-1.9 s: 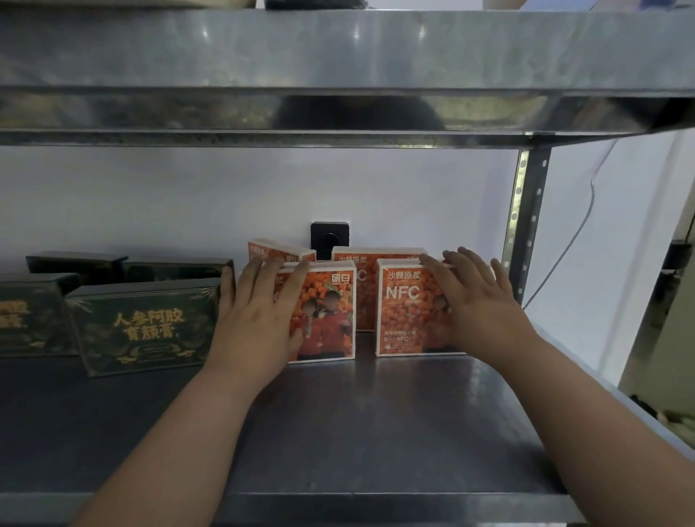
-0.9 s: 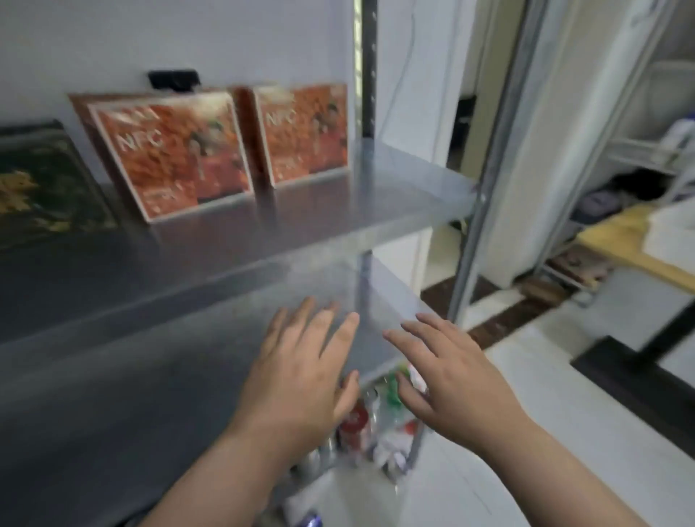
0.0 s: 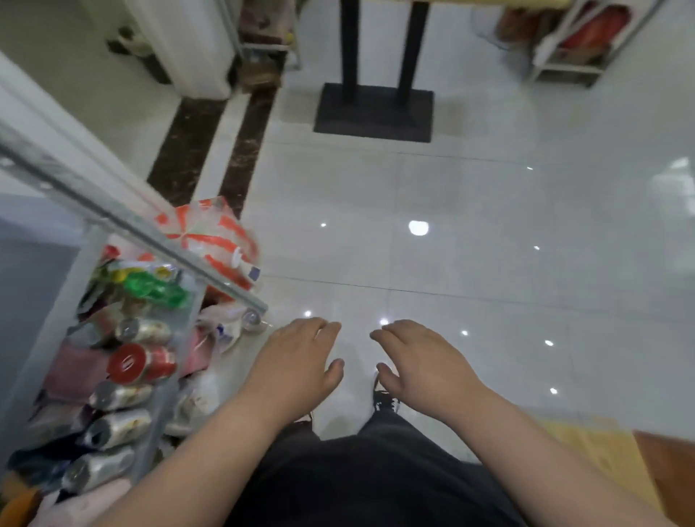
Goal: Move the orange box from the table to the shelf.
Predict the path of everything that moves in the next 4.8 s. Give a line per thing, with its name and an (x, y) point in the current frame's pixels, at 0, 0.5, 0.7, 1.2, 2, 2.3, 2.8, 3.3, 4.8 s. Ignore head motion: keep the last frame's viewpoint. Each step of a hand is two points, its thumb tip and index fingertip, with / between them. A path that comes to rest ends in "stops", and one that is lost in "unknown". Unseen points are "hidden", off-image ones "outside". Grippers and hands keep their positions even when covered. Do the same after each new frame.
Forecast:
orange NFC box: hidden outside outside outside outside outside outside (521, 485) outside
left hand: (338, 362)/(331, 335) (448, 477)/(470, 435) outside/(533, 501) outside outside outside outside (531, 429)/(551, 472) unknown
right hand: (386, 370)/(382, 344) (468, 515)/(492, 473) outside outside outside outside outside outside outside

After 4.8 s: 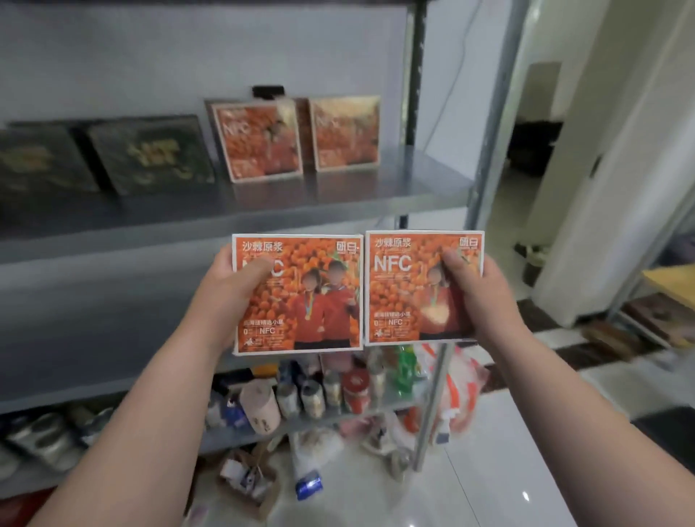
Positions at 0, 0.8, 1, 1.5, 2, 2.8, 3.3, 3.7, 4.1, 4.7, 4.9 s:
orange NFC box: (298, 293) (269, 156) (277, 149) (272, 144) (287, 153) stops
orange NFC box: (424, 287) (366, 148) (368, 144) (363, 145) (358, 152) stops
left hand: (272, 257)/(265, 248) (250, 132)/(235, 116) (261, 126)/(241, 111) (253, 143)/(236, 104) (253, 168)/(241, 141) (395, 363)/(402, 344) (488, 513)/(498, 492) outside outside unknown
right hand: (443, 249)/(443, 256) (379, 119)/(391, 117) (380, 118)/(389, 115) (374, 129)/(386, 106) (384, 158)/(411, 116) (434, 384)/(432, 372) outside outside outside unknown

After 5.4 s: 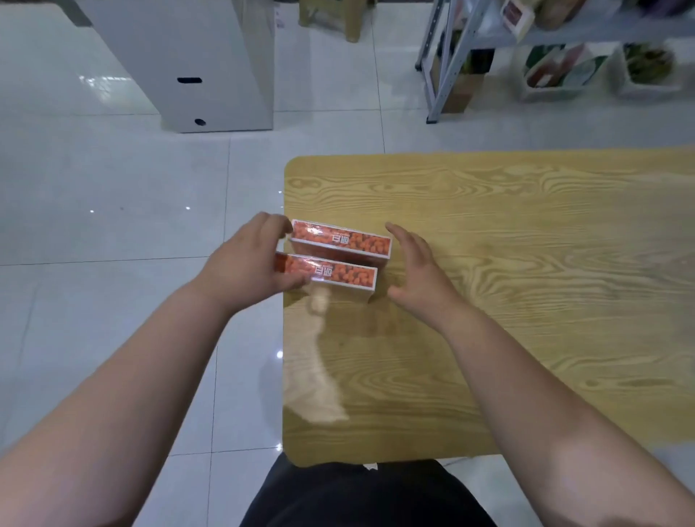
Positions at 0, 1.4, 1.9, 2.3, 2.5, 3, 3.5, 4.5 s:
orange NFC box: (328, 276) outside outside outside outside hidden hidden hidden
orange NFC box: (341, 242) (400, 441) outside outside outside hidden hidden hidden
left hand: (304, 278)/(286, 231) outside outside outside unknown
right hand: (391, 289)/(389, 229) (403, 390)/(396, 401) outside outside unknown

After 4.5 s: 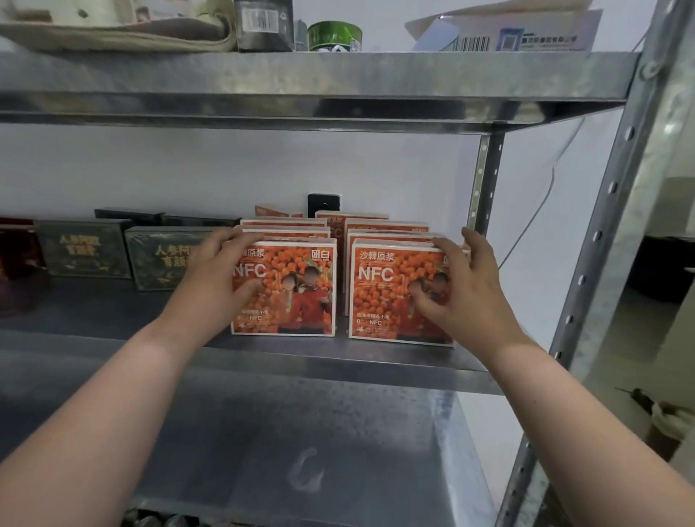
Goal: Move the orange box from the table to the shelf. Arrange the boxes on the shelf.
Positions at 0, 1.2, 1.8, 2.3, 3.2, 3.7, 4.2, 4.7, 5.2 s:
left hand: (256, 283)/(257, 234) (225, 416)/(211, 354) outside outside outside outside outside outside outside
right hand: (415, 288)/(436, 240) (305, 407)/(299, 353) outside outside outside outside outside outside outside

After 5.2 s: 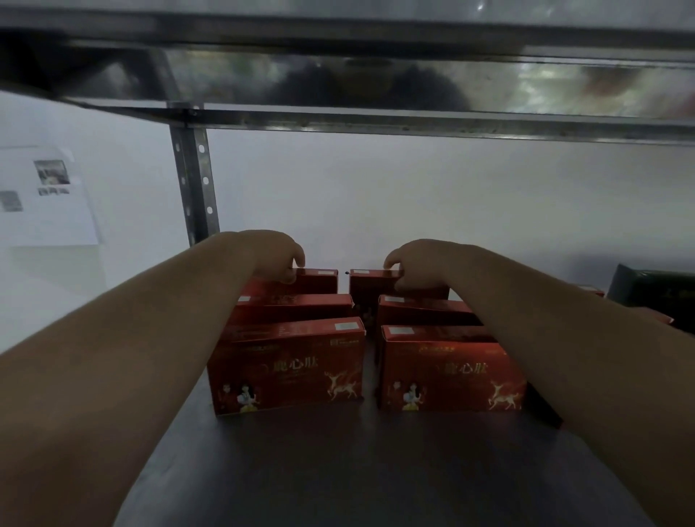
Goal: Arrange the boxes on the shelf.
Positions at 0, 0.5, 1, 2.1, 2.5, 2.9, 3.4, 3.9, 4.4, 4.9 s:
red box with gold deer: (288, 366) (288, 366) (288, 366) (288, 366) (288, 366) (270, 351) (269, 343) (267, 344) (269, 344) (273, 343)
red box with gold deer: (453, 368) (453, 368) (453, 368) (453, 368) (453, 368) (438, 358) (426, 346) (416, 344) stops
red box with gold deer: (289, 308) (289, 308) (285, 305) (282, 300) (292, 293) stops
red box with gold deer: (434, 311) (434, 311) (438, 310) (406, 303) (401, 292) stops
left hand: (291, 277)/(301, 267) (301, 273)/(309, 254) (280, 320)/(289, 302) (278, 309)/(287, 289) (333, 306)/(332, 279) (306, 358)/(317, 301) (300, 352)/(310, 300) (296, 354)/(304, 303) (308, 352)/(309, 292) (321, 329)/(302, 282)
right hand: (397, 283)/(385, 264) (398, 272)/(384, 257) (428, 319)/(412, 296) (402, 300)/(387, 282) (391, 301)/(376, 288) (390, 376)/(366, 295) (385, 367)/(383, 307) (377, 363)/(377, 300) (370, 358)/(378, 291) (363, 349)/(377, 280)

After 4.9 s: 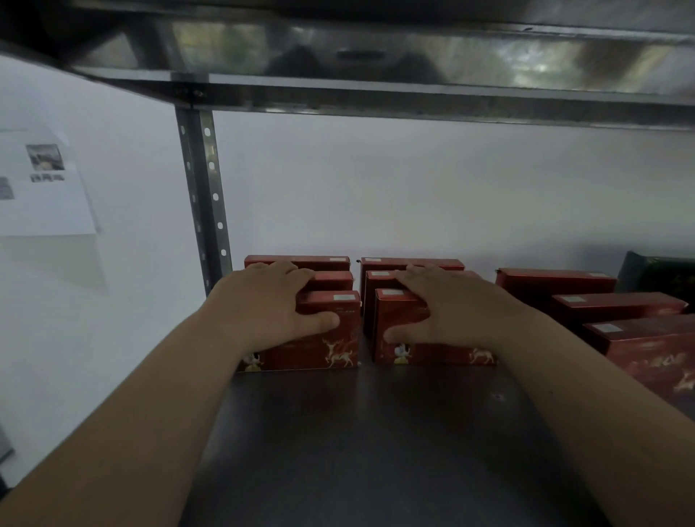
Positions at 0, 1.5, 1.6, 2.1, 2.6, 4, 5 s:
red box with gold deer: (554, 283) (554, 283) (554, 283) (554, 283) (554, 283) (519, 283) (525, 272)
red box with gold deer: (617, 306) (617, 306) (617, 306) (617, 306) (617, 306) (617, 306) (578, 304)
left hand: (343, 316)/(317, 269) (325, 314)/(322, 281) (325, 310)/(322, 278) (320, 304)/(321, 276) (349, 301)/(343, 271) (570, 424)/(550, 382) (574, 438)/(560, 387)
right hand: (384, 336)/(393, 267) (402, 323)/(386, 278) (402, 323)/(386, 278) (401, 320)/(387, 275) (433, 306)/(419, 267) (529, 279)/(502, 260) (550, 297)/(529, 278)

